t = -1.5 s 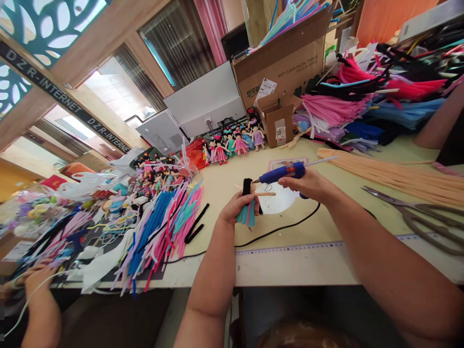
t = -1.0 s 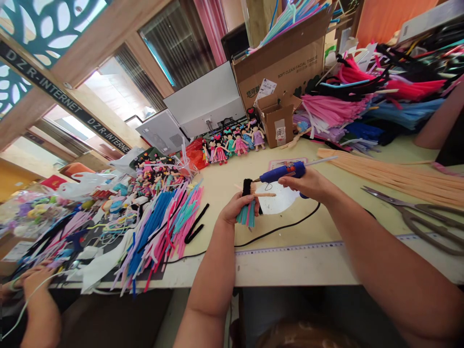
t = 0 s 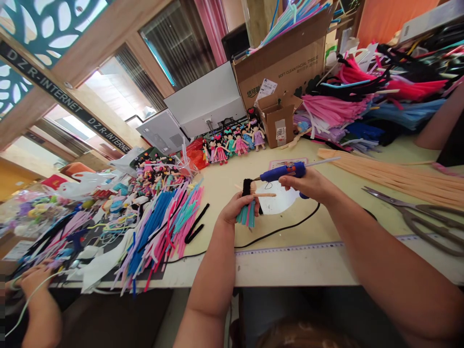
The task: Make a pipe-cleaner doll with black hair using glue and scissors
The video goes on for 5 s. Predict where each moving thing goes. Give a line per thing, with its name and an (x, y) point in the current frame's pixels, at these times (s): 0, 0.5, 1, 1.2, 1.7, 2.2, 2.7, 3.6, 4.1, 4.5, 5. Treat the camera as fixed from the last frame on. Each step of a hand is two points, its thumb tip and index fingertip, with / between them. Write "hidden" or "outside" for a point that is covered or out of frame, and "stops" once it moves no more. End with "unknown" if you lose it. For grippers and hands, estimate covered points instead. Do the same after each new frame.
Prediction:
pipe-cleaner doll with black hair and teal skirt: (248, 202) (248, 202) (247, 202) (247, 201) (246, 201) (246, 201) (247, 200) (245, 198) (243, 196) (241, 195) (233, 194)
blue hot glue gun: (285, 172) (285, 172) (285, 172) (285, 173) (285, 173) (284, 174) (283, 175) (286, 169) (296, 168) (297, 171) (298, 175)
left hand: (254, 197)/(256, 202) (255, 197)/(256, 202) (254, 197)/(256, 201) (253, 196)/(256, 201) (253, 196)/(255, 201) (253, 196)/(255, 201) (253, 195)/(255, 200) (252, 191)/(254, 196) (248, 188)/(251, 192) (245, 186)/(248, 191) (235, 183)/(239, 188)
right hand: (277, 178)/(283, 185) (276, 179)/(282, 184) (276, 179)/(281, 184) (275, 180)/(280, 183) (275, 182)/(280, 184) (274, 182)/(282, 186) (274, 183)/(283, 189) (276, 175)/(278, 178) (289, 172)/(295, 176) (290, 176)/(298, 178) (265, 206)/(267, 206)

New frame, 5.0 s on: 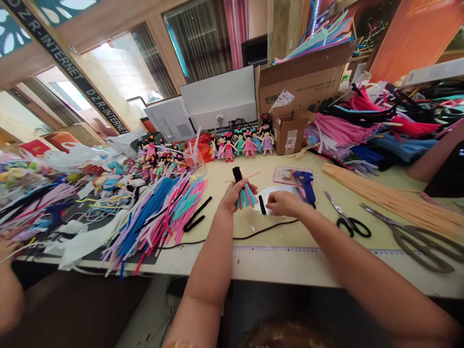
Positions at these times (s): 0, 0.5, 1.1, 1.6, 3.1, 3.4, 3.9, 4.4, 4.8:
pipe-cleaner doll with black hair and teal skirt: (242, 189) (241, 189) (248, 190) (249, 190) (249, 191) (249, 192) (250, 193) (253, 193) (260, 197)
short black pipe-cleaner piece: (262, 205) (262, 195) (264, 201) (265, 200) (263, 197) (264, 197) (263, 198) (271, 189) (271, 188)
left hand: (247, 178)/(249, 184) (253, 184)/(247, 183) (260, 187)/(254, 186) (260, 188)/(254, 188) (261, 189)/(256, 188) (262, 190)/(256, 189) (262, 192)/(258, 190) (266, 191)/(260, 191) (262, 186)/(269, 194)
right hand: (269, 206)/(271, 207) (262, 198)/(265, 202) (258, 198)/(262, 202) (260, 200)/(263, 203) (262, 198)/(261, 201) (263, 198)/(262, 201) (264, 200)/(260, 202) (269, 190)/(269, 189) (270, 188)/(272, 190)

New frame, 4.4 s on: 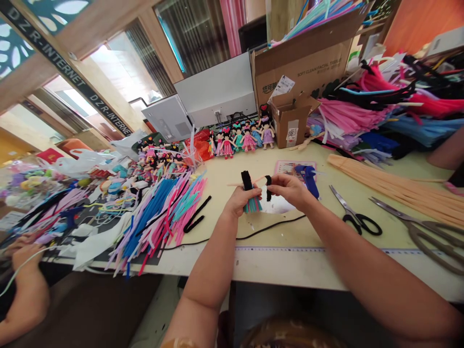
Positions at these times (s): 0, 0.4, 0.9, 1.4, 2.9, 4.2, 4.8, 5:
pipe-cleaner doll with black hair and teal skirt: (250, 192) (257, 196) stops
left hand: (263, 190)/(258, 190) (258, 185)/(267, 193) (274, 200)/(269, 197) (271, 201)/(269, 202) stops
right hand: (266, 189)/(267, 187) (267, 187)/(270, 188) (265, 188)/(269, 188) (266, 188)/(268, 178) (268, 188)/(261, 179) (266, 188)/(263, 183) (267, 188)/(263, 181) (267, 188)/(264, 179)

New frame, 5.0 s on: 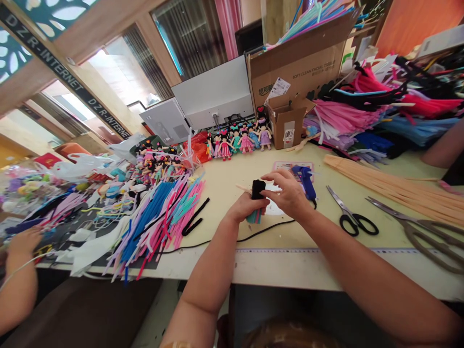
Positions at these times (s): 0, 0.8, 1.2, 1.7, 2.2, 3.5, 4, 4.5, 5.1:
left hand: (269, 201)/(264, 205) (268, 200)/(264, 202) (269, 202)/(266, 200) (270, 201)/(267, 200) (268, 200)/(266, 198) (271, 204)/(266, 204) (267, 189)/(267, 205) (269, 199)/(265, 203) (270, 195)/(266, 195)

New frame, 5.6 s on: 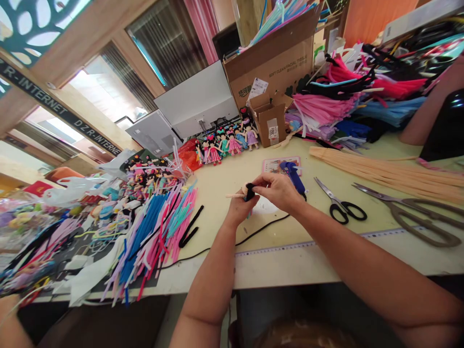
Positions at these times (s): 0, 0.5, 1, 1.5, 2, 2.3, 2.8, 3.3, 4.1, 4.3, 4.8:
left hand: (259, 196)/(255, 196) (260, 197)/(255, 197) (259, 195)/(256, 201) (262, 197)/(259, 196) (261, 194)/(258, 195) (254, 190)/(258, 199) (238, 186)/(262, 204) (247, 189)/(259, 206) (260, 195)/(258, 205) (260, 194)/(258, 204) (259, 193)/(255, 197)
right hand: (254, 188)/(252, 188) (255, 188)/(253, 187) (253, 186)/(252, 183) (253, 189)/(254, 186) (254, 189)/(255, 180) (258, 180)/(255, 178) (250, 190)/(244, 183) (252, 188)/(249, 186) (253, 188)/(245, 186) (254, 188)/(247, 186) (253, 184)/(248, 184)

